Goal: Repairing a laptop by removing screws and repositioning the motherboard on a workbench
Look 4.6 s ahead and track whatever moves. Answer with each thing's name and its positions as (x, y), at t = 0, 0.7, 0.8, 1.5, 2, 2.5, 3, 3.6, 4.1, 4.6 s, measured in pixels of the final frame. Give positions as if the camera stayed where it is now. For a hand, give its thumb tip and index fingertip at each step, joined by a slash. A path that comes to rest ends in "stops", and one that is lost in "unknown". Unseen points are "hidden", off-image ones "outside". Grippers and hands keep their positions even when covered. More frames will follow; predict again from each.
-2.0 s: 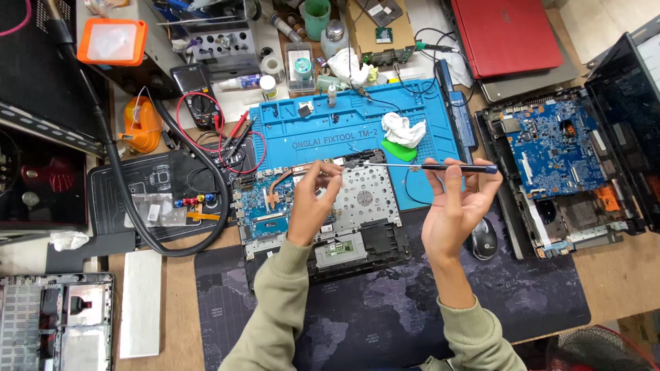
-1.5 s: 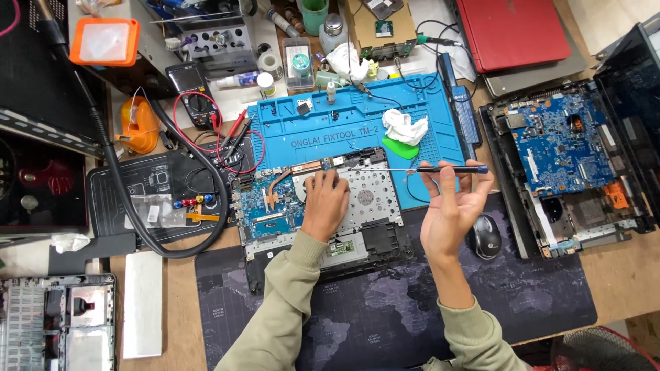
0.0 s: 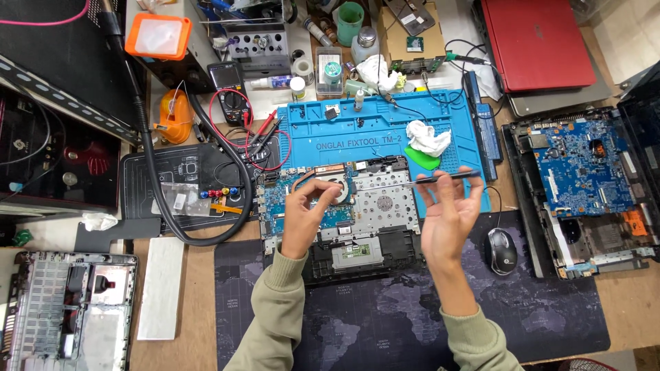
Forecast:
dark-handled precision screwdriver: (425, 180) (440, 183) (441, 182) (441, 182) (441, 183) (443, 174) (376, 192) stops
left hand: (338, 189)/(342, 187) (311, 142)/(305, 146) (312, 144)/(301, 146) (366, 195)/(364, 196) (369, 199)/(367, 200) (322, 192)/(326, 192) (319, 195)/(321, 195) stops
right hand: (446, 176)/(464, 171) (439, 159)/(436, 148) (439, 160)/(435, 148) (440, 160)/(435, 149) (441, 160)/(436, 150) (464, 168)/(465, 162) (400, 194)/(406, 189) (400, 198)/(405, 192) stops

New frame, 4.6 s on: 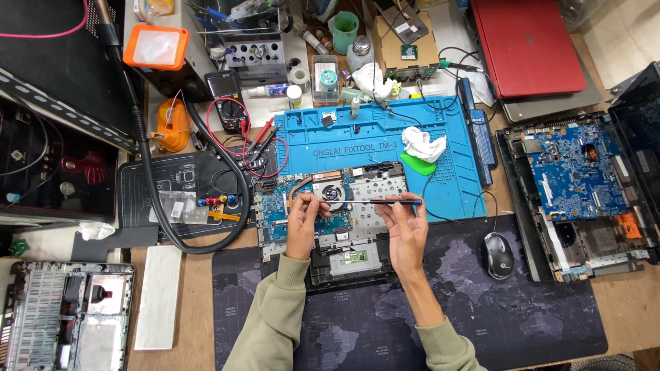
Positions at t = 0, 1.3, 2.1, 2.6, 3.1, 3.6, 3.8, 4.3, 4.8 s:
dark-handled precision screwdriver: (375, 202) (416, 188) (387, 151) (382, 153) (380, 150) (381, 147) (383, 146) (382, 151) (377, 153)
left hand: (315, 200)/(320, 203) (321, 199)/(326, 182) (350, 188)/(359, 175) (360, 183)/(361, 173) (365, 174)/(361, 170) stops
right hand: (398, 205)/(405, 197) (433, 189)/(442, 182) (390, 148)/(404, 131) (384, 150)/(394, 134) (383, 147)/(392, 133) (386, 141)/(392, 129) (379, 143)/(394, 132) (386, 140)/(402, 132) (388, 143)/(393, 135)

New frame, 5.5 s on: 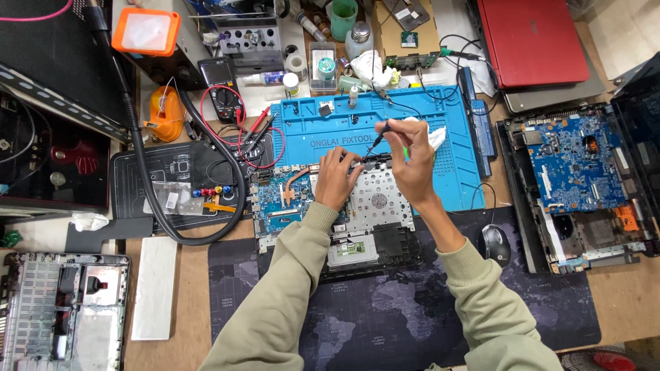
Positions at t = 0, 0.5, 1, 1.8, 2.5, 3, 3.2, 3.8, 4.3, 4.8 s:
dark-handled precision screwdriver: (376, 142) (374, 146) (405, 147) (416, 194) (424, 181) (384, 213) (378, 214) (366, 213) (356, 215) (404, 187)
opened laptop with blue motherboard, fan and silver plate: (335, 218) (335, 218) (335, 218) (336, 219) (342, 205) stops
left hand: (363, 167)/(358, 162) (364, 165)/(358, 162) (268, 174)/(272, 170) (261, 208)/(263, 203) (271, 193)/(274, 189) (331, 200)/(333, 197) (342, 192)/(345, 190) (342, 187)/(343, 188) (341, 187)/(344, 188) (349, 189)/(348, 190)
right hand: (388, 133)/(390, 124) (384, 135)/(389, 128) (411, 141)/(446, 129) (406, 192)/(409, 186) (410, 179)/(415, 177) (375, 216)/(368, 201) (364, 218)/(358, 194) (351, 216)/(350, 186) (347, 219)/(347, 188) (390, 190)/(392, 169)

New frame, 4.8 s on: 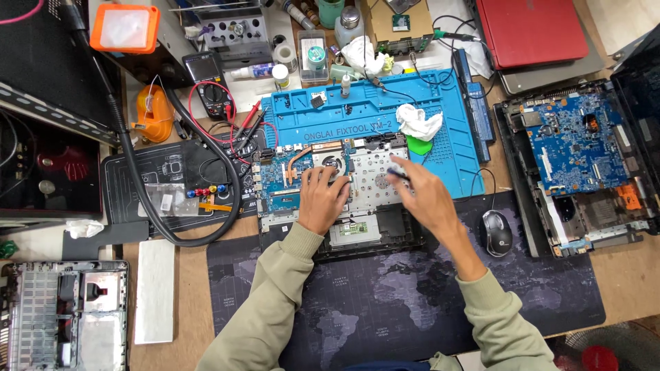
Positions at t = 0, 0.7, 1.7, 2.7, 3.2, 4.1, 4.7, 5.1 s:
dark-handled precision screwdriver: (402, 178) (410, 154) stops
right hand: (388, 182)/(389, 161) (411, 159)/(406, 148) stops

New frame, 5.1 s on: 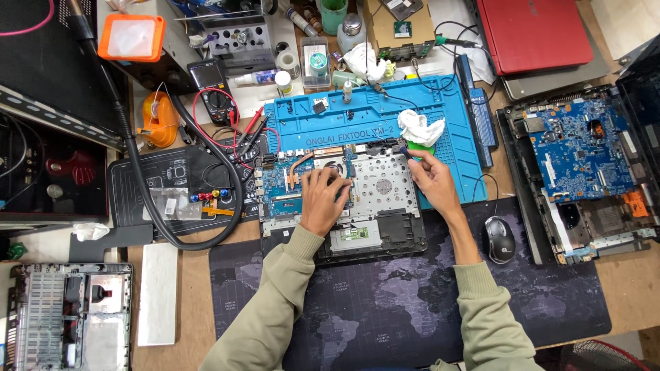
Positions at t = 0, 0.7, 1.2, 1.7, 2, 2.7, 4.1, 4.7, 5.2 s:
dark-handled precision screwdriver: (412, 158) (414, 158) (413, 158) (413, 159) (412, 159) (413, 158) (413, 158) (418, 167) (323, 217)
left hand: (346, 186)/(347, 187) (346, 194)/(347, 189) (345, 186)/(347, 184) (348, 183)/(344, 185) (346, 184)/(343, 186) (346, 190)/(345, 188) (345, 198)/(347, 188) (343, 195)/(345, 180) (325, 222)/(337, 234)
right hand: (413, 163)/(407, 153) (413, 164)/(407, 153) (413, 163)/(408, 153) (413, 163)/(408, 153) (413, 163)/(408, 152) (413, 163)/(407, 152) (413, 163)/(407, 153) (418, 168)/(409, 161) (358, 185)/(356, 182)

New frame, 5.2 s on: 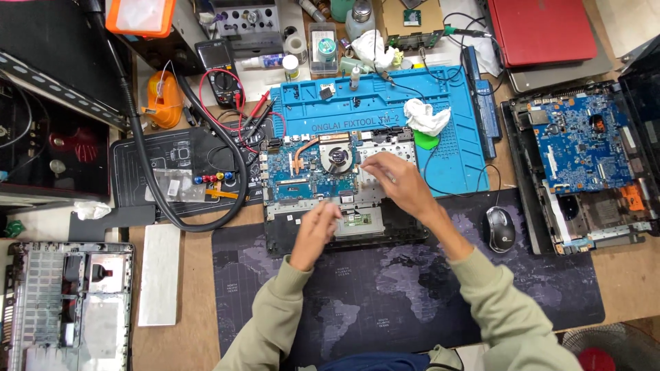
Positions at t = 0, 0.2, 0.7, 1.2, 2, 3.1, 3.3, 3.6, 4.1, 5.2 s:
dark-handled precision screwdriver: (328, 201) (309, 188) (309, 184) (315, 183) (315, 180) (316, 180) (316, 180) (316, 180) (315, 180) (319, 185)
left hand: (330, 206)/(342, 219) (310, 199)/(321, 215) (308, 199)/(320, 212) (314, 198)/(324, 211) (313, 195)/(324, 209) (315, 195)/(326, 207) (315, 195)/(326, 207) (315, 195)/(326, 207) (315, 195)/(325, 207) (321, 202)/(329, 210)
right hand: (365, 169)/(363, 166) (363, 172)/(355, 173) (370, 164)/(355, 173) (373, 161)/(350, 174) (367, 160)/(357, 175) (367, 162)/(356, 175) (369, 163)/(356, 177) (367, 162)/(353, 177) (365, 166)/(355, 175) (351, 186)/(353, 185)

